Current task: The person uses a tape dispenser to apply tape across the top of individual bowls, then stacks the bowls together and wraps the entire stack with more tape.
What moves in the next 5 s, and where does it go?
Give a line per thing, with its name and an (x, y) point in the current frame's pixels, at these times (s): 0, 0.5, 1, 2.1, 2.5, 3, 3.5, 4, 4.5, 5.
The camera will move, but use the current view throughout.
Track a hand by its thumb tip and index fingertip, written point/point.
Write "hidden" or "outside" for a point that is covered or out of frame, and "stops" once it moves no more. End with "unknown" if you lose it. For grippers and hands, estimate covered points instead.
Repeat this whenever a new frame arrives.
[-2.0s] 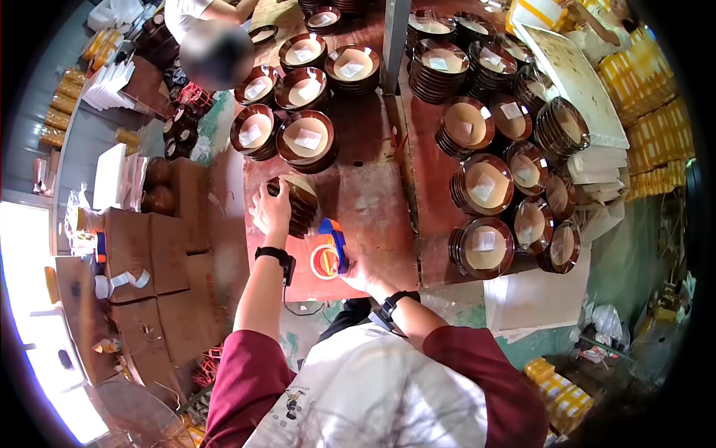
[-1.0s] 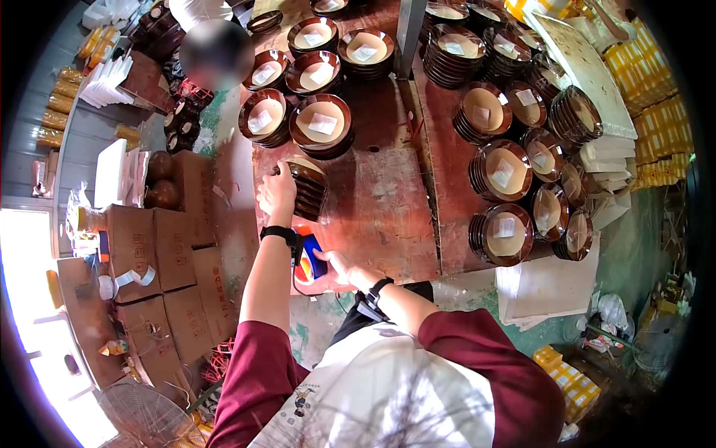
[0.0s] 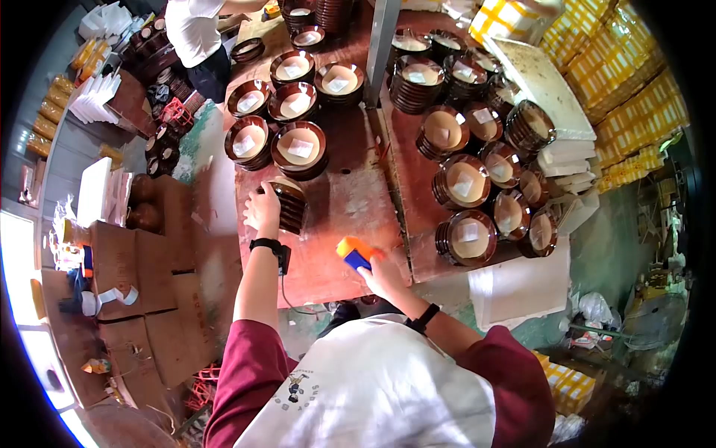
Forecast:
stack of brown bowls: (285, 206) (285, 205) (287, 204) (280, 205) (308, 250) (313, 266) (413, 160) (488, 104) (484, 109) (484, 112)
orange and blue tape dispenser: (356, 255) (386, 235) stops
left hand: (265, 182)/(253, 194) (266, 180)/(253, 198) (262, 181)/(251, 200) (249, 197)/(259, 187) (280, 240)/(284, 236) (289, 261)/(297, 254) (402, 129)/(407, 127) (478, 73)/(485, 82) (473, 80)/(478, 92) (473, 89)/(468, 97)
right hand: (360, 269)/(371, 264) (355, 246)/(365, 230) (286, 232)/(299, 198) (283, 225)/(292, 184) (322, 235)/(323, 245) (331, 255)/(330, 240) (464, 146)/(449, 147) (518, 96)/(518, 98) (512, 99)/(511, 100) (511, 92)/(508, 92)

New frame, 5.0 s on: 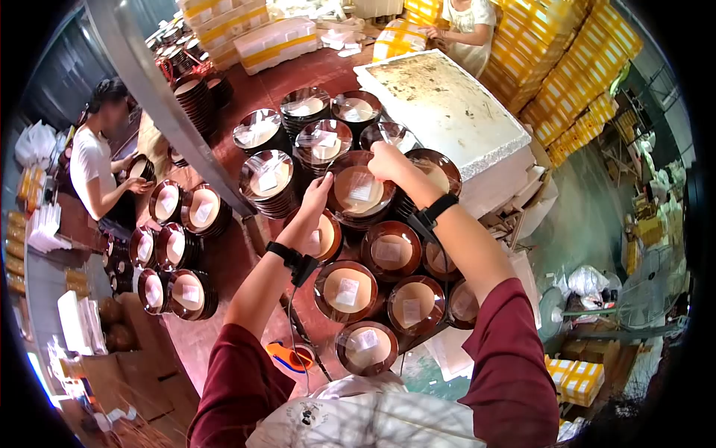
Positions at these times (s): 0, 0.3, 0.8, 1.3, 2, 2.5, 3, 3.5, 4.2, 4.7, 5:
orange and blue tape dispenser: (291, 356) (291, 356) (291, 356) (291, 356) (291, 356) (291, 356) (291, 356) (291, 356) (286, 354) (254, 394) (236, 420)
stack of brown bowls: (191, 295) (191, 295) (191, 295) (191, 295) (191, 295) (225, 362) (239, 377) (229, 366) (228, 360) stops
left hand: (329, 173)/(332, 179) (328, 185)/(321, 180) (234, 388)/(241, 385) (219, 412)/(225, 407) (177, 303)/(178, 296) (214, 371)/(203, 362) (229, 388)/(216, 376) (217, 376)/(209, 362) (212, 391)/(217, 384) (205, 420)/(203, 414) (194, 443)/(179, 433)
right hand: (376, 161)/(375, 158) (370, 174)/(371, 167) (301, 381)/(304, 379) (232, 355)/(237, 351) (188, 277)/(190, 278) (222, 349)/(226, 346) (238, 366)/(241, 359) (228, 358)/(231, 349) (283, 374)/(287, 363) (258, 414)/(257, 414) (242, 438)/(236, 442)

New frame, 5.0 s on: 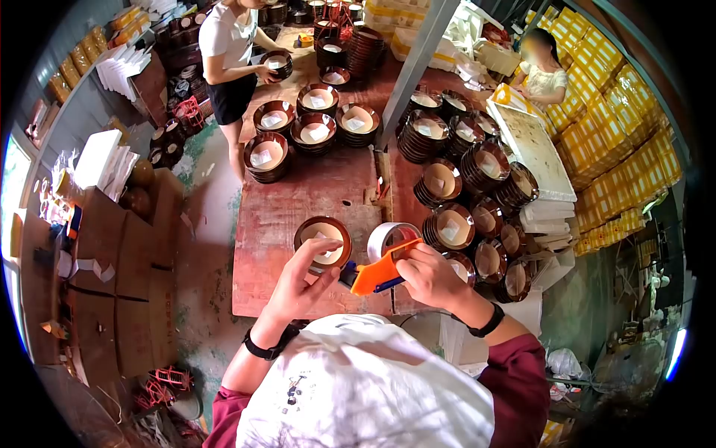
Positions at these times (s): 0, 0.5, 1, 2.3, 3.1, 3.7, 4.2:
orange and blue tape dispenser: (383, 265) (375, 265) (381, 259) (320, 217) (349, 222) (360, 232) (422, 232)
left hand: (335, 268)/(337, 243) (336, 261)/(341, 258) (286, 264)/(288, 265) (293, 254)/(293, 257) (301, 237)/(288, 223) (344, 256)/(335, 214) (347, 259)/(336, 215)
right hand: (406, 272)/(405, 271) (402, 278)/(401, 269) (405, 267)/(406, 262) (310, 215)/(323, 223) (347, 223)/(356, 232) (366, 232)/(372, 239) (431, 232)/(434, 236)

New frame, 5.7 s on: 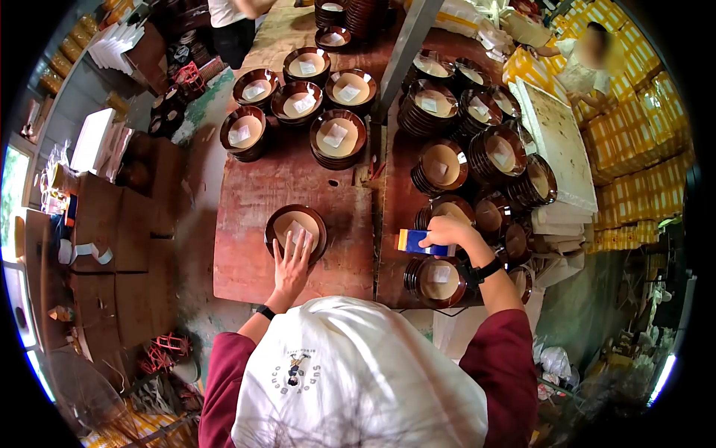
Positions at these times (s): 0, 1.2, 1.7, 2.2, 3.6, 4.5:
orange and blue tape dispenser: (425, 242) (427, 240) (427, 240) (428, 241) (425, 245) (401, 229)
stack of brown bowls: (295, 234) (295, 234) (295, 234) (295, 234) (295, 234) (293, 209)
left hand: (312, 264)/(310, 236) (319, 264)/(317, 230) (332, 263)/(330, 232) (324, 259)/(330, 233) (311, 269)/(323, 244) (300, 218)/(304, 186)
right hand: (423, 244)/(436, 246) (428, 245)/(438, 246) (431, 244)/(438, 246) (432, 245)/(438, 247) (428, 250)/(437, 249) (404, 228)/(406, 238)

